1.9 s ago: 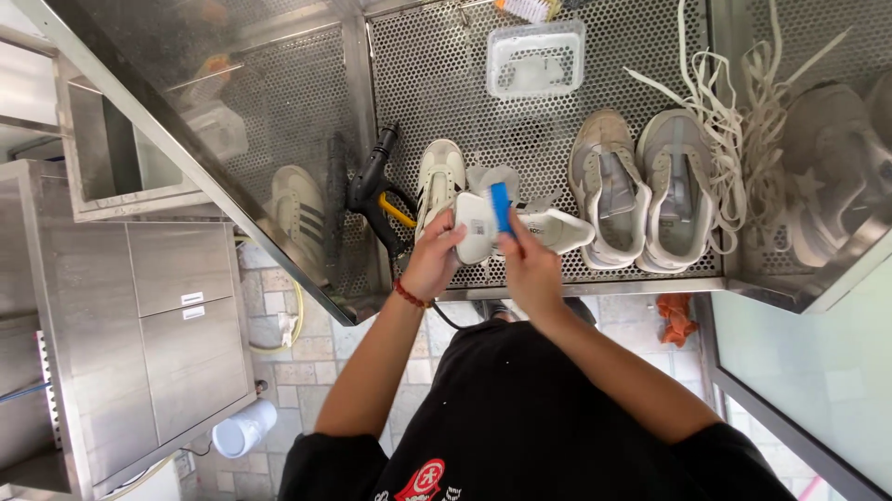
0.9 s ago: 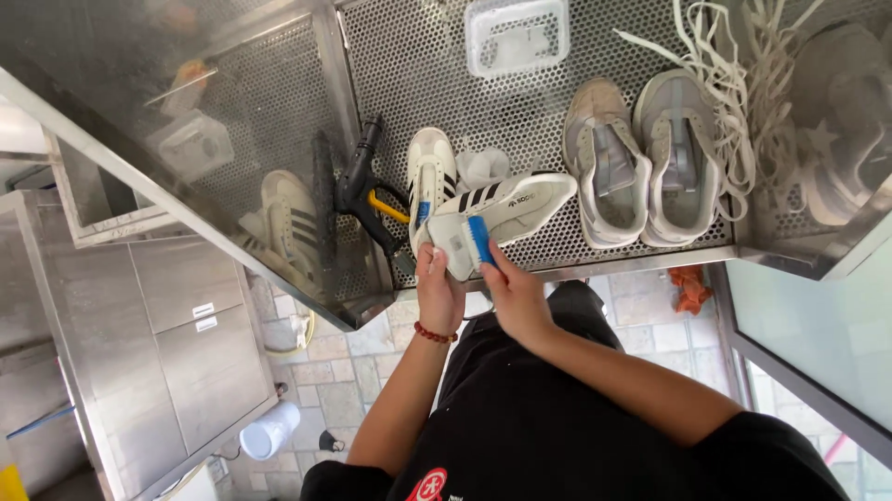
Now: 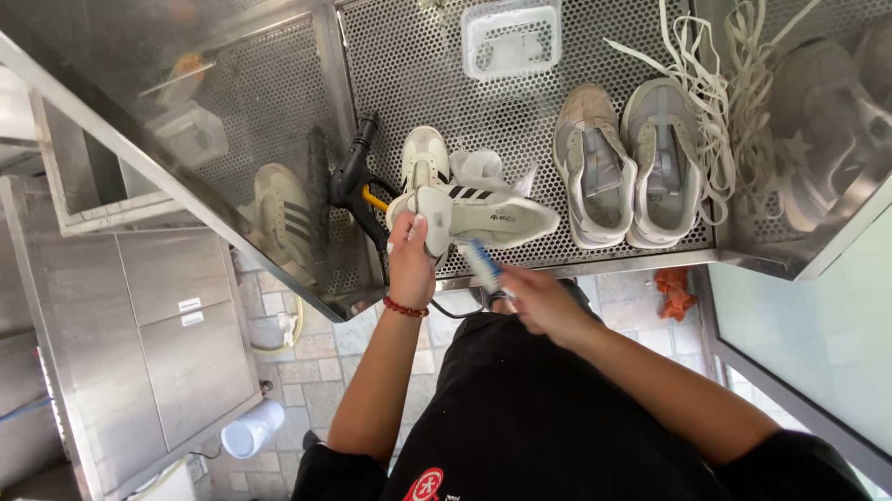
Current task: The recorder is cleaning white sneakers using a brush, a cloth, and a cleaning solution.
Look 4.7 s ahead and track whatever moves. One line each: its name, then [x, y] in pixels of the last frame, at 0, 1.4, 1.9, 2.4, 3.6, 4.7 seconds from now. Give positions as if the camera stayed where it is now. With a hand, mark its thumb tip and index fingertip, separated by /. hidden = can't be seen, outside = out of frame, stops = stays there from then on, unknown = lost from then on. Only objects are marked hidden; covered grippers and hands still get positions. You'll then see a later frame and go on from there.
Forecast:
white sneaker with black stripes: [474, 218] [461, 225] [471, 245] [458, 254] [410, 333] [410, 333]
blue scrub brush with red handle: [488, 271] [486, 241] [514, 248] [507, 130] [493, 132] [493, 132]
white cloth: [485, 170] [485, 170] [485, 170] [485, 170] [440, 212] [474, 247]
left hand: [418, 218]/[427, 229] [447, 245]/[455, 226] [437, 245]/[447, 225] [420, 281]/[422, 276] [456, 258]/[433, 213] [360, 250]/[423, 213]
right hand: [506, 277]/[490, 269] [484, 256]/[502, 252] [496, 269]/[499, 263] [512, 147]/[523, 145] [466, 235]/[459, 215] [560, 361]/[532, 330]

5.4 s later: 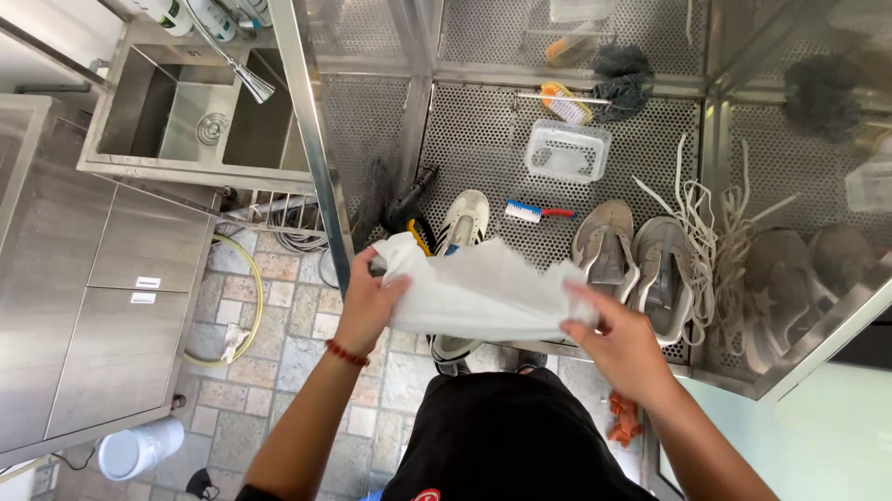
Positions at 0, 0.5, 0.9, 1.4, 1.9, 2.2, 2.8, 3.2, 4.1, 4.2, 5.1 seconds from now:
white sneaker with black stripes: [457, 344] [457, 344] [457, 344] [457, 344] [457, 344] [457, 344] [509, 296] [504, 288] [521, 248] [518, 248] [527, 267]
white cloth: [481, 292] [554, 328] [542, 257] [489, 297] [503, 345] [525, 367] [520, 260] [516, 234] [538, 314] [564, 295] [621, 401]
left hand: [405, 277]/[382, 252] [457, 296]/[452, 281] [507, 256]/[506, 238] [459, 234]/[464, 210] [488, 347]/[496, 315] [507, 364]/[510, 336] [489, 280]/[500, 287] [465, 297]/[488, 291] [503, 381]/[516, 284] [526, 394]/[534, 288] [508, 432]/[541, 350]
right hand: [565, 329]/[567, 287] [649, 310]/[661, 296] [506, 308]/[512, 282] [507, 331]/[498, 316] [541, 329]/[534, 299] [524, 365]/[515, 338] [513, 292]/[509, 268] [499, 305]/[488, 274] [515, 362]/[497, 344] [533, 334]/[515, 315] [504, 368]/[495, 333]

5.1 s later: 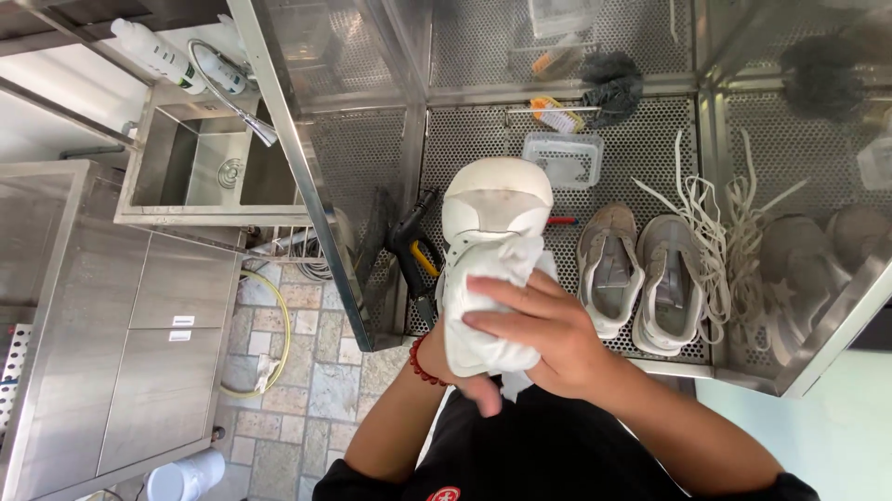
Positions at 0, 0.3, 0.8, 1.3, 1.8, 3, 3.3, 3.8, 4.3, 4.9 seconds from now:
white sneaker with black stripes: [491, 244] [484, 240] [482, 239] [486, 243] [509, 251] [510, 254] [511, 259] [525, 257] [516, 254] [495, 243]
white cloth: [493, 303] [502, 320] [573, 322] [509, 286] [513, 300] [536, 305] [541, 320] [557, 342] [586, 347] [541, 345]
left hand: [510, 417]/[530, 332] [398, 296]/[485, 262] [461, 286]/[483, 226] [494, 327]/[517, 271] [500, 330]/[500, 257] [521, 331]/[504, 263] [521, 340]/[497, 258] [507, 330]/[510, 264] [505, 318]/[498, 250] [500, 299]/[482, 241]
right hand: [489, 348]/[474, 313] [487, 368]/[474, 343] [565, 340]/[593, 303] [505, 318]/[485, 279] [518, 334]/[508, 275] [521, 336]/[520, 303] [526, 360]/[541, 327] [558, 355]/[552, 342] [600, 344]/[577, 319] [550, 290]/[520, 285]

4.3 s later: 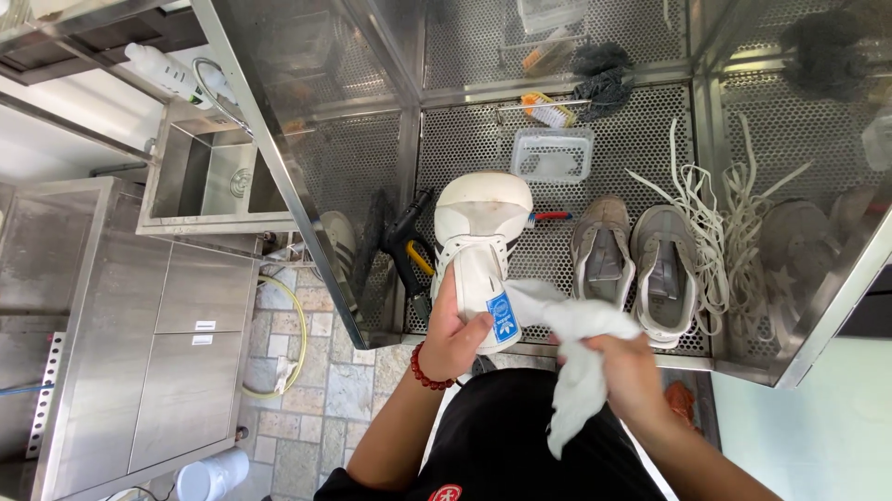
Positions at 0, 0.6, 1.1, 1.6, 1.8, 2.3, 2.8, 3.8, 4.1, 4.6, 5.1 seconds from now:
white sneaker with black stripes: [479, 257] [463, 247] [507, 289] [549, 319] [531, 325] [515, 319] [493, 317] [494, 300] stops
white cloth: [574, 348] [524, 347] [546, 300] [529, 348] [528, 347] [533, 338] [491, 297] [451, 321] [449, 327] [465, 315] [468, 319]
left hand: [487, 320]/[480, 254] [481, 301]/[463, 245] [487, 325]/[469, 317] [488, 318]/[493, 306] [473, 335]/[483, 331] [460, 331]/[467, 317] [457, 343]/[464, 335] [432, 321]/[449, 302] [436, 325]/[456, 310] [451, 316]/[457, 299] [451, 317]/[456, 299]
right hand: [588, 344]/[565, 320] [532, 292]/[505, 288] [531, 282]/[529, 275] [528, 333]/[526, 331] [521, 351]/[523, 329] [542, 325]/[540, 326] [503, 312]/[501, 288] [455, 351]/[455, 327] [469, 365]/[448, 328] [466, 335]/[464, 324] [468, 336]/[470, 339]

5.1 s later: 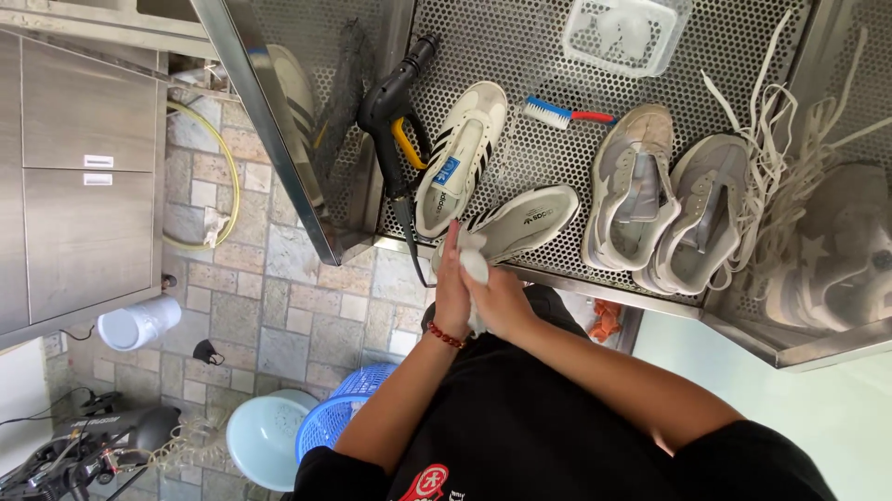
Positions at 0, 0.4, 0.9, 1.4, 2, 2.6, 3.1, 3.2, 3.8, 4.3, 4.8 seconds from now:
white sneaker with black stripes: [507, 234] [503, 233] [503, 237] [514, 238] [481, 238] [481, 238] [489, 256] [486, 254] [517, 249] [459, 248] [476, 216]
white cloth: [474, 260] [497, 288] [503, 289] [472, 276] [537, 129] [509, 177] [544, 187] stops
left hand: [450, 250]/[455, 221] [474, 262]/[467, 227] [485, 269]/[472, 231] [452, 254]/[466, 244] [395, 280]/[397, 299] [457, 286]/[441, 277] [482, 264]/[490, 251] [482, 265]/[496, 246] [521, 291]/[521, 262] [424, 235]/[444, 215] [448, 277]/[439, 281]
right hand: [465, 272]/[465, 271] [479, 240]/[488, 246] [500, 280]/[487, 265] [480, 321]/[495, 262] [572, 135]/[578, 114] [507, 211]/[504, 172] [514, 234]/[502, 221] [511, 232]/[500, 220] [554, 295]/[549, 267] [518, 327]/[531, 246] [499, 290]/[526, 238]

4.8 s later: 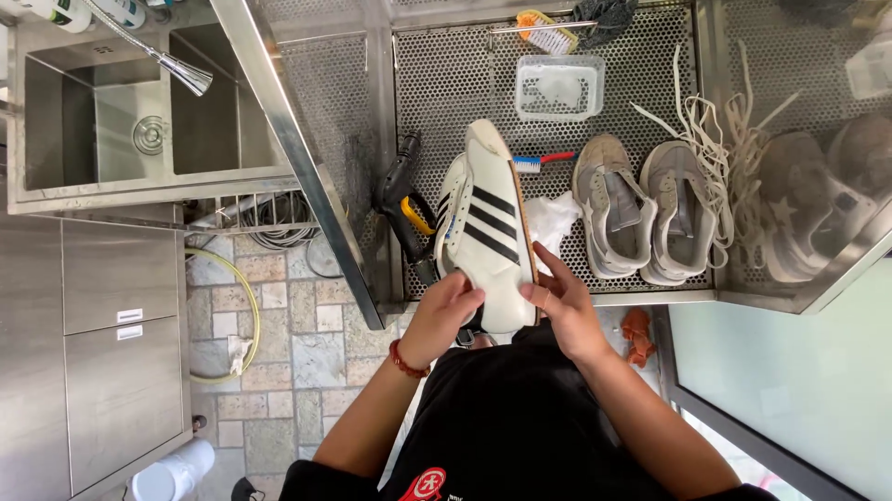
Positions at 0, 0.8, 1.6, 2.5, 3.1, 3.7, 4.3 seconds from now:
white sneaker with black stripes: [491, 234] [480, 219] [480, 216] [461, 226] [447, 256] [412, 204] [420, 231]
blue scrub brush with red handle: [537, 161] [533, 154] [548, 89] [553, 58] [568, 78] [577, 29] [581, 38]
left hand: [479, 293]/[471, 302] [475, 252]/[466, 230] [454, 262]/[463, 236] [398, 288]/[445, 247] [401, 303]/[431, 252] [420, 265]/[410, 222] [447, 278]/[443, 239]
right hand: [525, 290]/[533, 247] [542, 182]/[543, 155] [562, 89]/[561, 72] [562, 60]/[579, 45] [564, 79]/[600, 77] [588, 24]/[597, 49] [588, 42]/[619, 64]

